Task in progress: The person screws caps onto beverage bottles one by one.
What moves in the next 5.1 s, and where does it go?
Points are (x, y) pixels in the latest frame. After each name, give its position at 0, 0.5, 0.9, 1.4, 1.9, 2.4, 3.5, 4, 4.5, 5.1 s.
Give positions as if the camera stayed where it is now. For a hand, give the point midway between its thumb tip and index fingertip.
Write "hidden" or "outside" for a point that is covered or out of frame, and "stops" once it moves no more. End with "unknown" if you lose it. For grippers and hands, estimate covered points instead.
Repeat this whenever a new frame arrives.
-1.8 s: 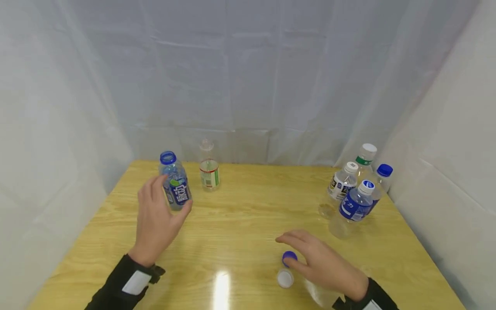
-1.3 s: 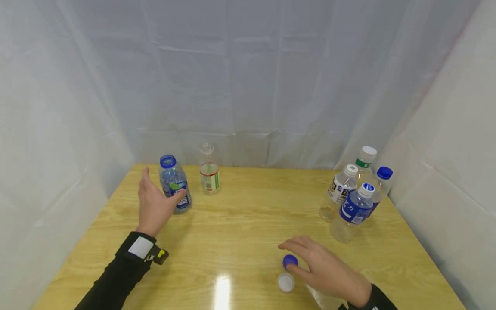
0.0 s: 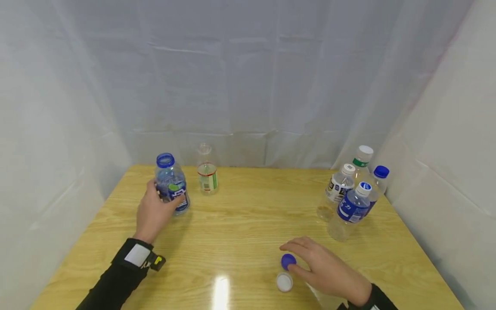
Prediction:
blue plastic bottle with blue label: (171, 184) (181, 189) (189, 199) (199, 219) (206, 236) (209, 242) (215, 246) (220, 249) (223, 253) (225, 254)
blue bottle cap: (288, 261) (288, 261) (288, 261) (288, 261) (288, 261) (288, 261) (288, 259) (281, 247) (273, 239) (266, 236)
left hand: (167, 185) (178, 190) (184, 202) (192, 221) (199, 237) (201, 242) (206, 247) (210, 250) (212, 254) (215, 255)
right hand: (276, 255) (276, 254) (277, 255) (278, 254) (279, 254) (277, 256) (274, 258) (266, 247) (261, 238) (260, 240)

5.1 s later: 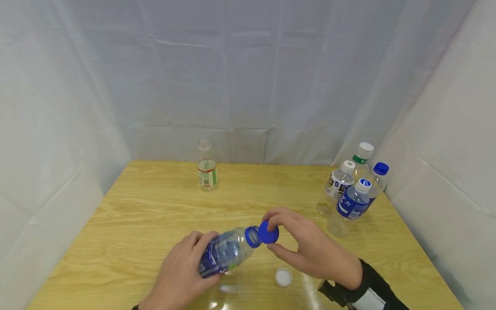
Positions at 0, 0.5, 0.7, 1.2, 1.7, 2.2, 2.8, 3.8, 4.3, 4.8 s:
blue plastic bottle with blue label: (227, 251) (228, 251) (230, 253) (232, 256) (234, 261) (235, 261) (237, 259) (237, 255) (239, 255) (253, 232)
blue bottle cap: (268, 232) (263, 236) (261, 238) (263, 243) (265, 248) (268, 247) (269, 245) (270, 242) (272, 243) (289, 219)
left hand: (216, 252) (219, 251) (220, 253) (221, 255) (225, 262) (225, 261) (226, 259) (224, 256) (225, 255) (223, 247)
right hand: (262, 237) (257, 239) (254, 237) (255, 242) (258, 249) (256, 247) (256, 243) (256, 242) (258, 243) (276, 219)

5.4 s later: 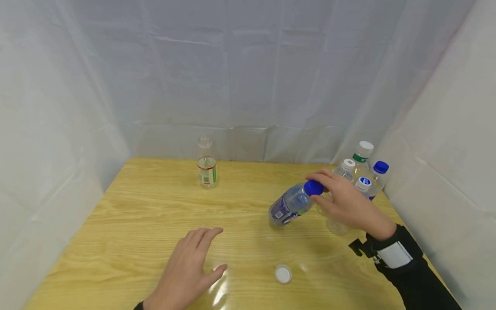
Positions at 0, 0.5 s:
blue plastic bottle with blue label: (294, 204) (311, 202)
blue bottle cap: (314, 188) (326, 181)
right hand: (299, 187) (310, 180)

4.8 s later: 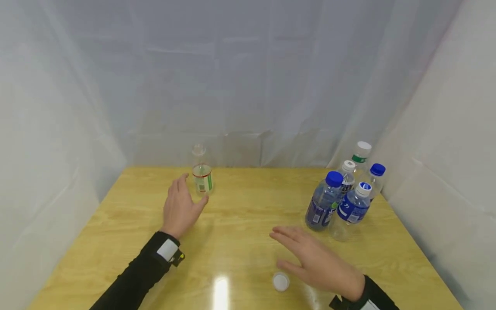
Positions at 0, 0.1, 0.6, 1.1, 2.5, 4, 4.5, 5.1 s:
clear bottle with green and red label: (201, 171) (201, 171) (201, 169) (201, 170) (202, 168) (204, 236) (206, 253) (208, 256)
left hand: (193, 184) (193, 179) (197, 172) (196, 170) (200, 172) (200, 237) (198, 252) (199, 256)
right hand: (265, 244) (265, 245) (267, 249) (267, 251) (264, 254) (266, 257) unknown

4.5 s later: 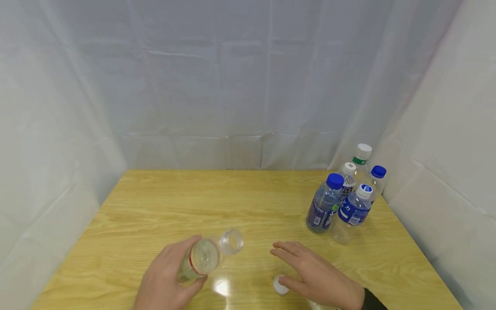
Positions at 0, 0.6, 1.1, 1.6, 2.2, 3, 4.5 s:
clear bottle with green and red label: (207, 256) (209, 259) (210, 261) (213, 265) (219, 267) (224, 269) (229, 279)
white bottle cap: (281, 285) (281, 285) (281, 284) (279, 279) (273, 251) (266, 246) (262, 267)
left hand: (199, 255) (200, 259) (200, 262) (204, 265) (209, 267) (213, 269) (218, 278)

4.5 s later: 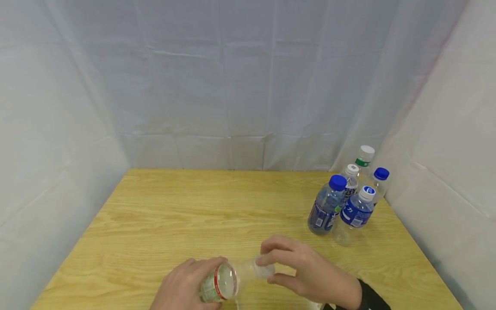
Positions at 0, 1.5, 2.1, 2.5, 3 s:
clear bottle with green and red label: (231, 279) (235, 274) (236, 271) (239, 267) (278, 245)
white bottle cap: (264, 268) (271, 258) (271, 256) (274, 252) (305, 228)
left hand: (220, 278) (225, 272) (226, 271) (227, 267) (222, 260)
right hand: (256, 269) (255, 249) (257, 254) (260, 249) (288, 225)

